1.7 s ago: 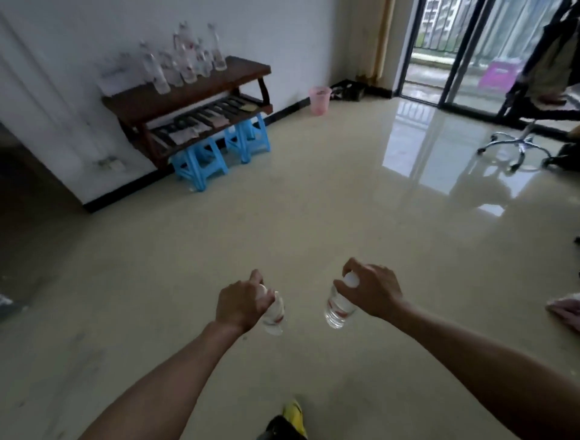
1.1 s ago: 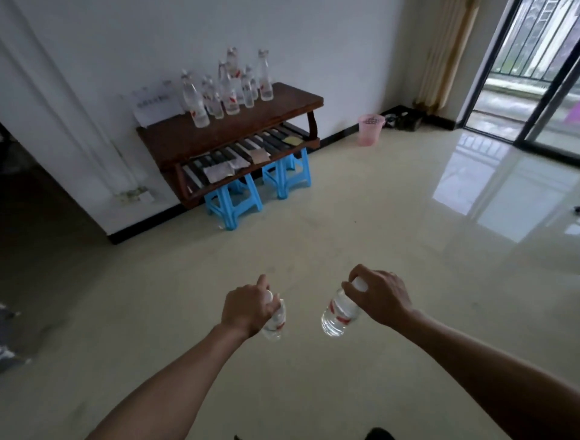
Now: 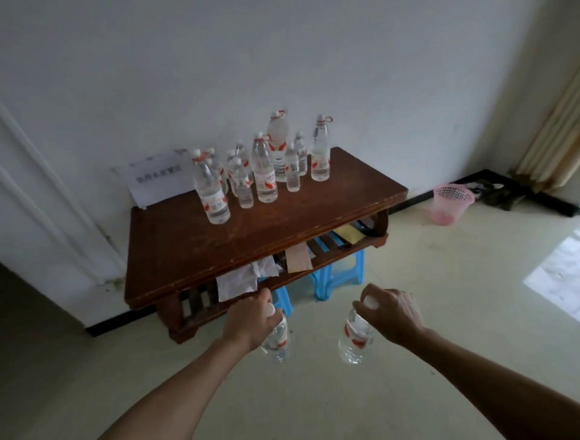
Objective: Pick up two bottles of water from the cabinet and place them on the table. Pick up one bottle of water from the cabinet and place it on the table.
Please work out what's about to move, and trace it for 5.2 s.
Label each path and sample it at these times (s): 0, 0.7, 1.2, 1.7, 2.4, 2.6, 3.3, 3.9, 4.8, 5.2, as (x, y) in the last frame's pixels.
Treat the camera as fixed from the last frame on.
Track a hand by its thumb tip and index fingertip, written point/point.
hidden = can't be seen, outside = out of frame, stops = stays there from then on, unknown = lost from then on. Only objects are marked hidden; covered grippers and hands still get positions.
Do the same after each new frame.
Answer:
small white-capped water bottle: (275, 335) (305, 166) (296, 153) (293, 149) (303, 147) (303, 147) hidden hidden hidden hidden
small white-capped water bottle: (357, 333) (338, 161) (316, 139) (308, 136) (329, 122) (329, 122) hidden hidden hidden hidden
left hand: (282, 306)/(269, 302) (306, 162)/(294, 170) (296, 153)/(288, 154) (294, 152)/(288, 152) (282, 167)/(273, 167) (271, 189)/(264, 193) outside unknown
right hand: (354, 303)/(365, 303) (337, 160)/(343, 161) (313, 143)/(318, 145) (304, 143)/(307, 142) (297, 142)/(293, 138) (285, 164)/(283, 162) (184, 404)/(161, 410) unknown

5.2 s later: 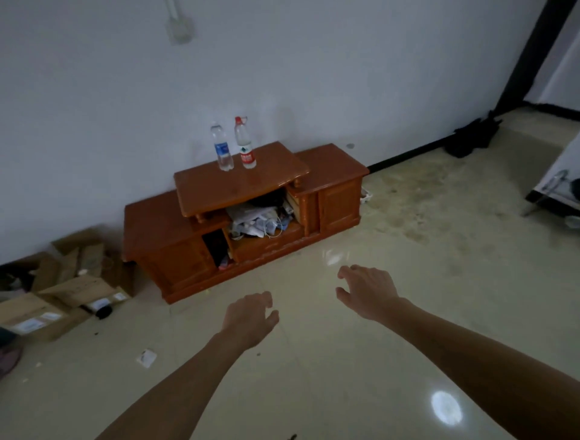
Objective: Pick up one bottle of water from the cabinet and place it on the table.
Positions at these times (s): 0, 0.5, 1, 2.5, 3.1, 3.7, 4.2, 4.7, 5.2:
large red-capped water bottle with red label: (245, 143) (245, 143) (245, 143) (260, 143) (270, 165) (247, 161) (209, 189) (157, 266) outside
left hand: (278, 305)/(270, 301) (256, 198)/(250, 202) (251, 155)/(247, 157) (237, 149)/(236, 153) (248, 150)/(243, 154) (225, 154)/(224, 165) (191, 187)/(192, 200) (147, 269)/(149, 297) outside
right hand: (334, 282)/(339, 271) (295, 177)/(299, 177) (285, 141)/(288, 141) (263, 121)/(263, 121) (281, 143)/(280, 146) (249, 127)/(251, 129) (203, 146)/(207, 147) (138, 202)/(140, 201) outside

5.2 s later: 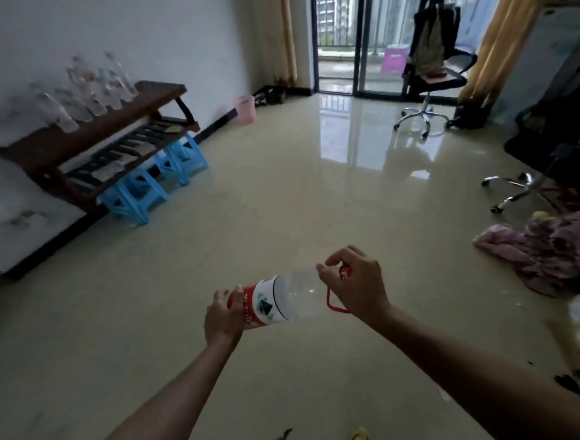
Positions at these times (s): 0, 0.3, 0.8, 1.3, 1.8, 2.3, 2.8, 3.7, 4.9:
large red-capped water bottle with red label: (285, 298) (209, 238) (148, 159) (131, 113) (96, 98) (82, 83) (71, 81) (48, 88) (45, 78)
left hand: (238, 287)/(233, 294) (175, 254)/(176, 271) (128, 179)/(129, 198) (116, 135)/(117, 153) (85, 117)/(90, 135) (73, 100)/(75, 113) (67, 107)/(71, 118) (63, 123)/(67, 123) (31, 130)/(29, 136)
right hand: (319, 268)/(330, 270) (234, 220)/(241, 218) (171, 150)/(176, 149) (146, 112)/(150, 109) (110, 100)/(114, 98) (94, 82)/(96, 80) (80, 82)/(82, 81) (44, 85)/(47, 85) (16, 104)/(10, 107)

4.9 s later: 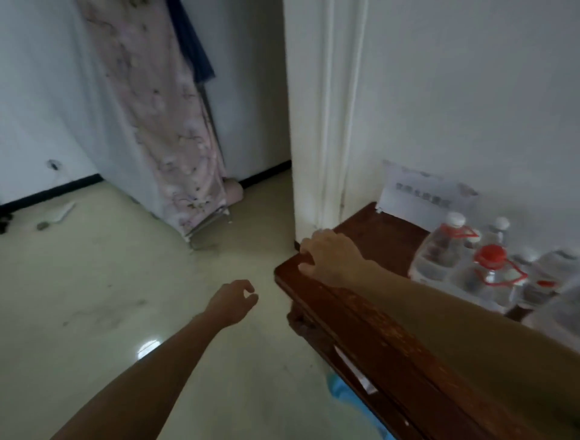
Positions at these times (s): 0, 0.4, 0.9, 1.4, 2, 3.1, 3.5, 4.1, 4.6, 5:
left hand: (256, 295)/(252, 293) outside outside outside unknown
right hand: (298, 261)/(303, 247) (67, 340)/(76, 322) outside outside outside unknown

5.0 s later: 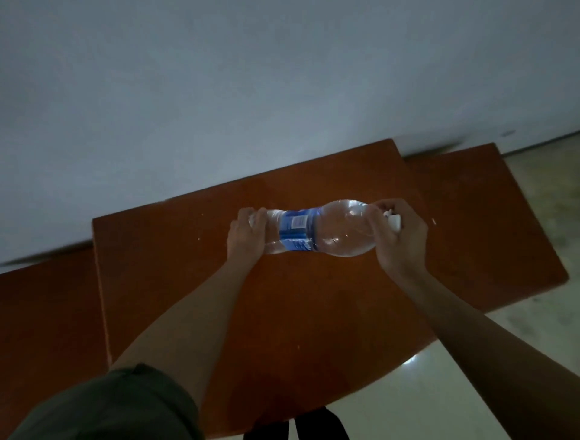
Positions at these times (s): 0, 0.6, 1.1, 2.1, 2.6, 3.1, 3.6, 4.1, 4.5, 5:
large water bottle with blue label: (317, 230) (261, 291) outside hidden hidden hidden hidden hidden hidden hidden
left hand: (264, 208)/(256, 209) (178, 307)/(183, 309) outside unknown
right hand: (371, 208)/(372, 209) (314, 280)/(315, 270) unknown

